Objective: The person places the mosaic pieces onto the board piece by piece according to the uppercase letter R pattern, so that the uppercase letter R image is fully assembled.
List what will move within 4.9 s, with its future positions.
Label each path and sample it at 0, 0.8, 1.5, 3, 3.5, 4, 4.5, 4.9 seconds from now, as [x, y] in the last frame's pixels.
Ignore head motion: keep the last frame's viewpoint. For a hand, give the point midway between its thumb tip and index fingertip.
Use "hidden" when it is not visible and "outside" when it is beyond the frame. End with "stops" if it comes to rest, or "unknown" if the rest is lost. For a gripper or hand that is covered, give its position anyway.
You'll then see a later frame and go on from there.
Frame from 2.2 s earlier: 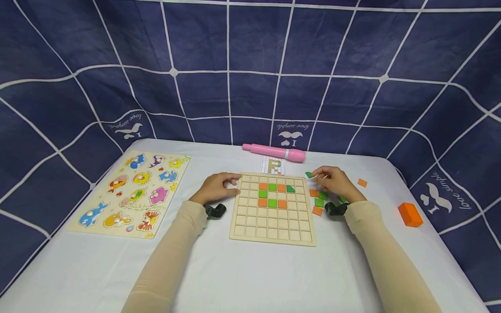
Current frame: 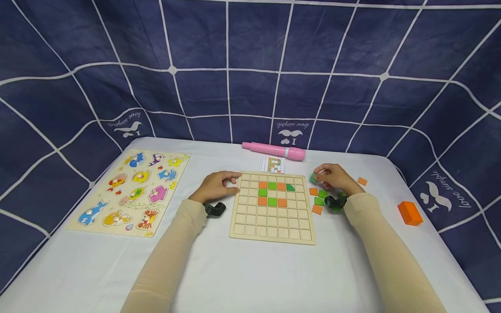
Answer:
dark green quarter-circle tile: [313, 179] [306, 190] [297, 201] [292, 203] stops
right hand: [313, 176] [308, 191] [298, 202] [295, 203] [294, 203] [306, 198] [335, 196] [346, 198]

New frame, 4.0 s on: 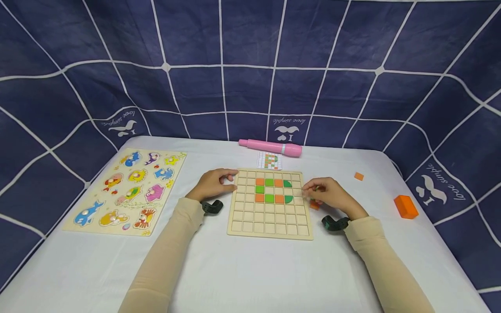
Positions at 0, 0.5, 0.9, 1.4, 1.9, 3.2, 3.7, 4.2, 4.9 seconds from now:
light green square tile: hidden [332, 202] [332, 202] [332, 202] [332, 202] [333, 196] [322, 192] [305, 189] [291, 188]
right hand: [303, 194] [332, 192] [343, 194] [339, 196] [336, 202] [337, 199] [326, 195] [307, 191] [293, 191]

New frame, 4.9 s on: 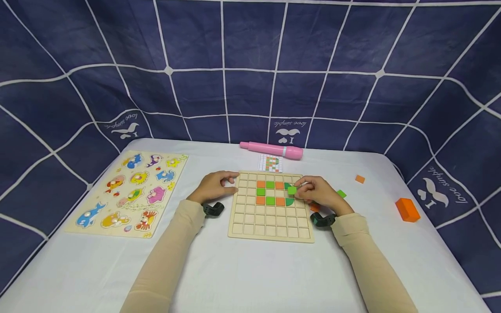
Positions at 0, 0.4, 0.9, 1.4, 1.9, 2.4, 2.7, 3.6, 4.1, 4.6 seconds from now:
right hand: [294, 193] [294, 193] [292, 194] [290, 196] [295, 193] [318, 190] [336, 189] [346, 193] [344, 197] [344, 198]

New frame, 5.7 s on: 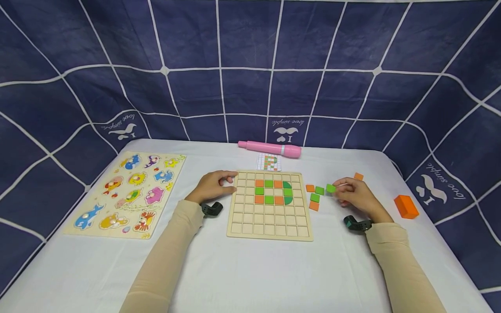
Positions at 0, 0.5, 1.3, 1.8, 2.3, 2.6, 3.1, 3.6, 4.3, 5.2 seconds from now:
light green square tile: [331, 189] [314, 192] [286, 200] [271, 204] [261, 208] stops
right hand: [333, 191] [316, 194] [289, 204] [272, 208] [261, 211] [260, 211] [262, 212] [288, 206] [317, 205] [319, 207]

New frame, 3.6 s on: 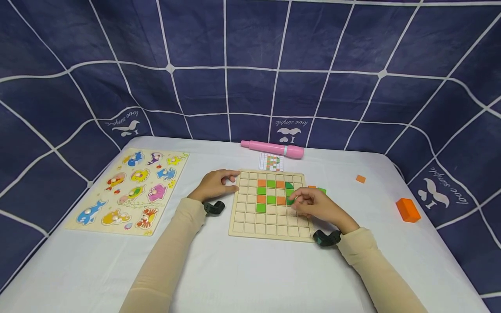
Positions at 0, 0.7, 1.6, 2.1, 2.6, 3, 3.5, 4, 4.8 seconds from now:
orange square tile: [316, 207] [316, 207] [316, 207] [316, 207] [317, 206] [317, 206] [304, 206] [286, 206] [272, 208]
right hand: [290, 207] [319, 206] [321, 209] [320, 212] [320, 212] [320, 210] [306, 211] [288, 210] [274, 211]

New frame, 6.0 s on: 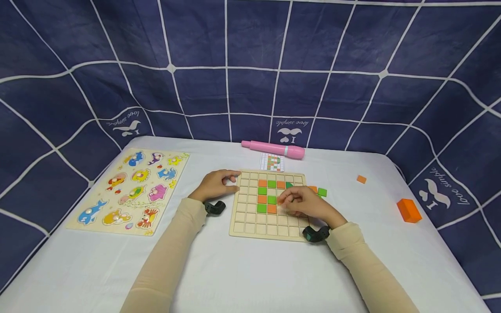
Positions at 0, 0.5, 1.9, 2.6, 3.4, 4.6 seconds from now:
orange square tile: [361, 179] [361, 179] [360, 179] [361, 178] [360, 177] [333, 182]
right hand: [280, 206] [305, 190] [363, 178] [365, 181] [363, 181] [335, 185]

